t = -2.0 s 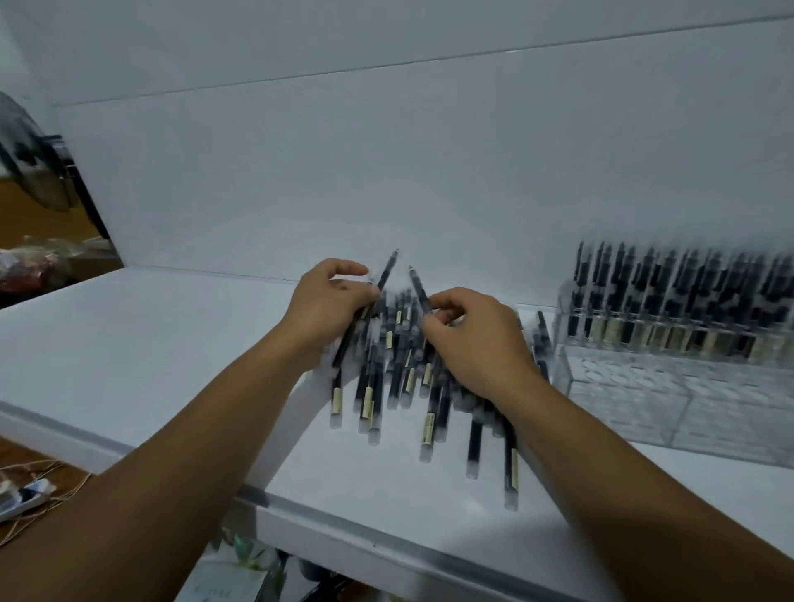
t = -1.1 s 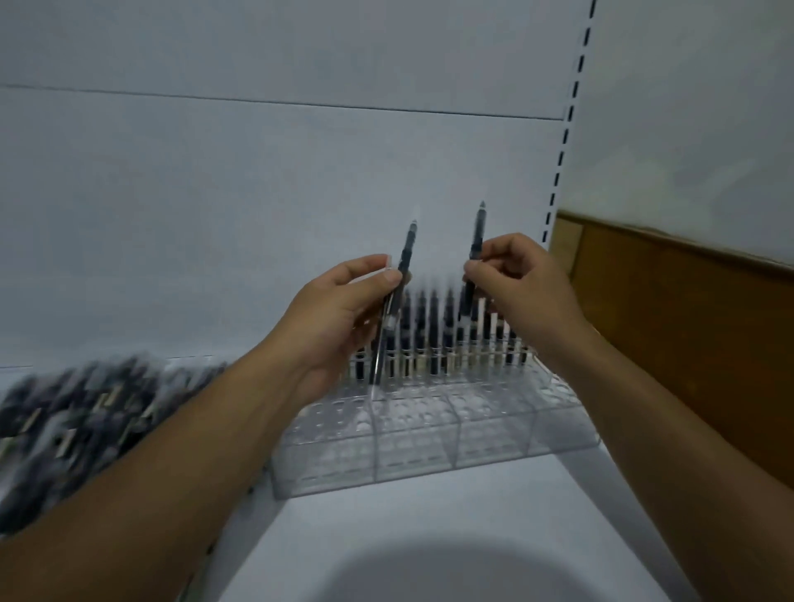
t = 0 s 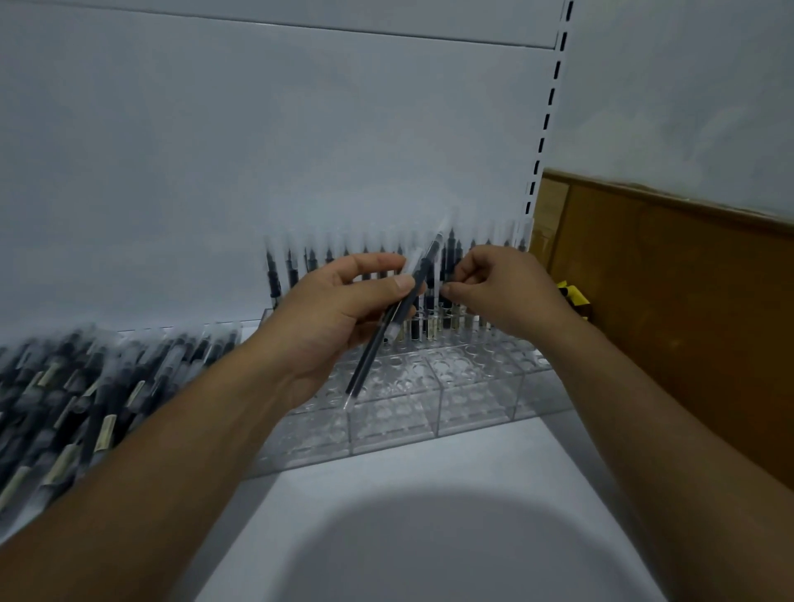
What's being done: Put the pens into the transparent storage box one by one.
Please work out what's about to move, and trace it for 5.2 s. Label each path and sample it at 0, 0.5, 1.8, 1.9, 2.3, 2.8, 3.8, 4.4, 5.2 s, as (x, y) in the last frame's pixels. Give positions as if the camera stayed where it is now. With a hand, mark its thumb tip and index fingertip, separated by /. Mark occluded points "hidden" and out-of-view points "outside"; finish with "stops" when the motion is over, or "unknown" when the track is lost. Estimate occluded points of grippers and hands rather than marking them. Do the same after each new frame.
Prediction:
black pen with clear cap: (418, 281) (423, 280) (472, 267) (460, 289) hidden hidden hidden hidden hidden
black pen with clear cap: (376, 338) (377, 341) (386, 340) (386, 340) (386, 340) (430, 282) (477, 284) hidden hidden
left hand: (412, 284)/(411, 265) (416, 289)/(416, 269) (427, 298)/(416, 277) (428, 298)/(417, 277) (427, 297)/(417, 280) (409, 275)/(426, 281) (474, 354)/(476, 334) (467, 332)/(450, 311) outside
right hand: (437, 282)/(453, 284) (440, 298)/(452, 303) (462, 257)/(471, 259) (453, 276)/(464, 280) (443, 263)/(436, 284) (469, 228)/(464, 235) (477, 237)/(479, 235) (497, 233)/(497, 226) outside/(37, 389)

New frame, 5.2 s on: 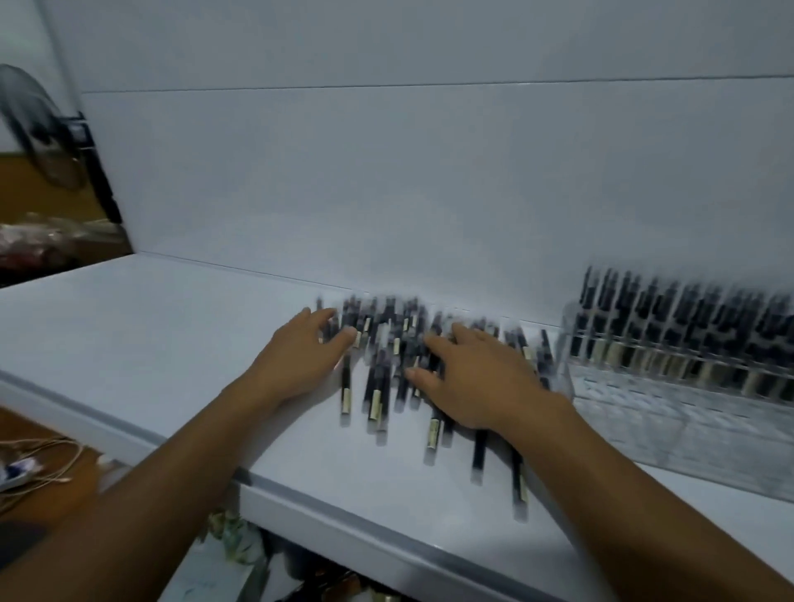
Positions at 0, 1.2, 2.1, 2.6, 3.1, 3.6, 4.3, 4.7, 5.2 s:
black pen with clear cap: hidden (450, 321) outside outside outside hidden hidden hidden hidden
black pen with clear cap: hidden (373, 239) outside outside outside outside outside outside hidden
black pen with clear cap: hidden (352, 276) (793, 306) outside (792, 338) outside outside outside outside
left hand: (353, 328)/(334, 307) (372, 256)/(374, 262) outside outside outside outside outside outside outside
right hand: (405, 369)/(422, 330) (442, 305)/(448, 279) outside outside outside outside outside outside outside

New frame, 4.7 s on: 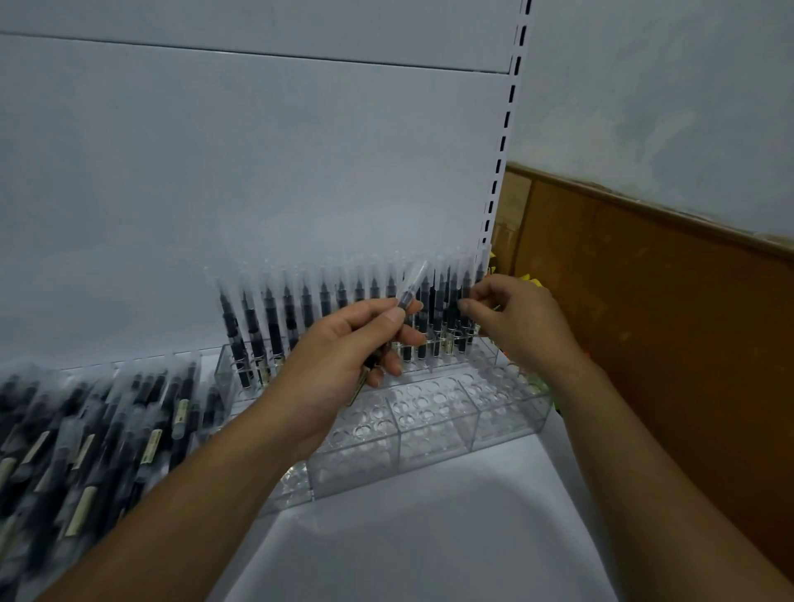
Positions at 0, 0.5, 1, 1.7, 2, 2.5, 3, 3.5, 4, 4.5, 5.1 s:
black pen with clear cap: (393, 318) (404, 308) (508, 257) (478, 298) (477, 310) hidden hidden hidden hidden hidden hidden
black pen with clear cap: hidden hidden hidden hidden hidden hidden hidden hidden outside outside (272, 294)
black pen with clear cap: hidden hidden hidden hidden hidden hidden hidden hidden outside outside (138, 335)
black pen with clear cap: hidden hidden hidden hidden hidden hidden hidden hidden hidden outside (141, 380)
left hand: (396, 314)/(419, 305) (402, 315)/(419, 302) (464, 380)/(461, 336) (471, 394)/(469, 356) (470, 396)/(462, 357) (182, 403)/(190, 365) outside outside outside outside (157, 320)/(188, 303)
right hand: (457, 295)/(465, 298) (425, 293)/(414, 302) (538, 223)/(524, 233) (474, 273)/(479, 284) (476, 280)/(483, 289) (245, 347)/(266, 333) outside outside outside outside (263, 304)/(261, 295)

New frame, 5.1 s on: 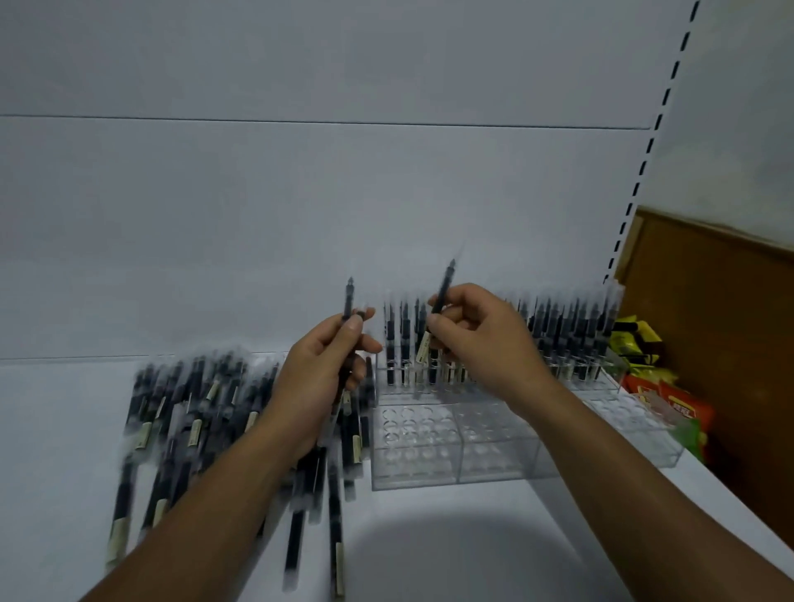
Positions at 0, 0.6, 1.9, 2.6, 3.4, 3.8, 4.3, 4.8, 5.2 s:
black pen with clear cap: (438, 308) (403, 316) hidden hidden hidden hidden hidden hidden hidden
black pen with clear cap: (346, 329) (343, 341) (399, 303) (413, 320) (415, 342) hidden hidden hidden hidden
black pen with clear cap: (341, 362) (339, 373) (318, 339) (335, 351) (352, 344) (387, 328) (431, 320) (418, 349) hidden
left hand: (357, 319)/(375, 309) (355, 339)/(371, 323) (324, 325)/(337, 306) (333, 327)/(362, 322) (353, 335)/(376, 326) (381, 346)/(393, 329) (399, 382)/(385, 349) (394, 371)/(387, 355) (268, 362)/(263, 346)
right hand: (431, 315)/(429, 308) (398, 304)/(404, 308) (440, 278)/(434, 284) (408, 284)/(419, 293) (415, 301)/(419, 302) (398, 301)/(397, 305) (434, 284)/(438, 288) (411, 330)/(433, 341) (335, 379)/(341, 389)

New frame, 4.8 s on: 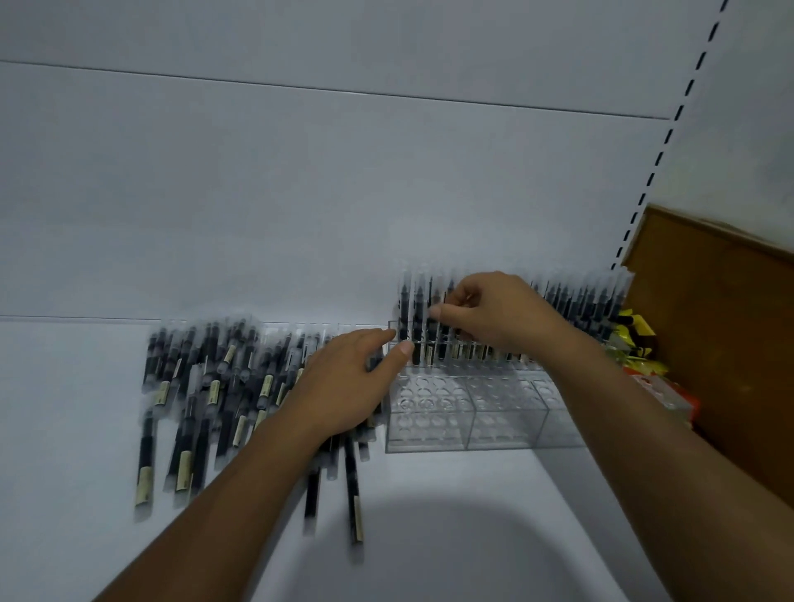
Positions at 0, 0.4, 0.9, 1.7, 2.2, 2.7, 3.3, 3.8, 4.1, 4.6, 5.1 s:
black pen with clear cap: hidden hidden hidden (303, 320) (296, 284) (323, 280) (406, 275) (480, 274) (463, 292) (453, 319) hidden
black pen with clear cap: hidden hidden hidden hidden hidden hidden (301, 310) (389, 308) (404, 313) (416, 318) (484, 273)
black pen with clear cap: hidden hidden hidden hidden hidden hidden (279, 315) (371, 296) (378, 305) (391, 308) (393, 297)
left hand: (412, 341)/(401, 328) (290, 327)/(281, 313) (224, 384)/(208, 347) (178, 342)/(192, 327) (158, 304)/(155, 268) (265, 370)/(238, 330) (307, 309)/(305, 297) (403, 283)/(406, 271) (415, 299)/(414, 277) (434, 312)/(431, 281) (432, 288)/(435, 277)
right hand: (428, 304)/(448, 316) (353, 347)/(356, 358) (319, 368)/(326, 364) (290, 327)/(282, 316) (298, 281)/(291, 283) (344, 286)/(329, 274) (400, 285)/(401, 281) (472, 276)/(468, 274) (453, 294)/(459, 291) (460, 308)/(462, 303) (518, 229)/(513, 230)

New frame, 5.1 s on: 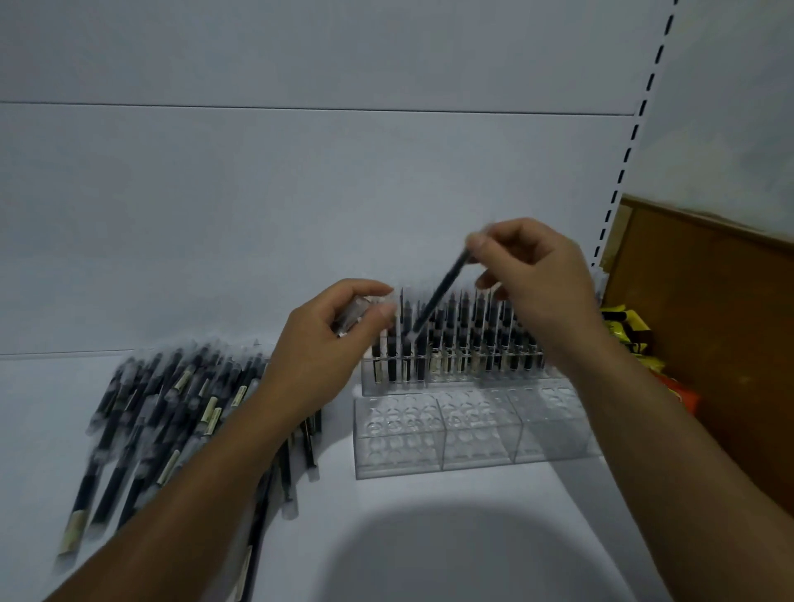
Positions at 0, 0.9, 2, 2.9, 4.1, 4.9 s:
black pen with clear cap: (445, 285) (437, 332) hidden hidden hidden hidden
black pen with clear cap: (351, 317) (364, 311) (481, 276) (453, 337) hidden hidden
left hand: (390, 305)/(395, 293) (387, 296)/(401, 286) (436, 358)/(430, 321) (430, 398)/(424, 372) (184, 511)/(165, 475) (186, 496)/(162, 511)
right hand: (475, 238)/(472, 240) (432, 300)/(440, 305) (487, 257)/(493, 264) (448, 325)/(461, 329) (194, 507)/(216, 484) (258, 490)/(255, 486)

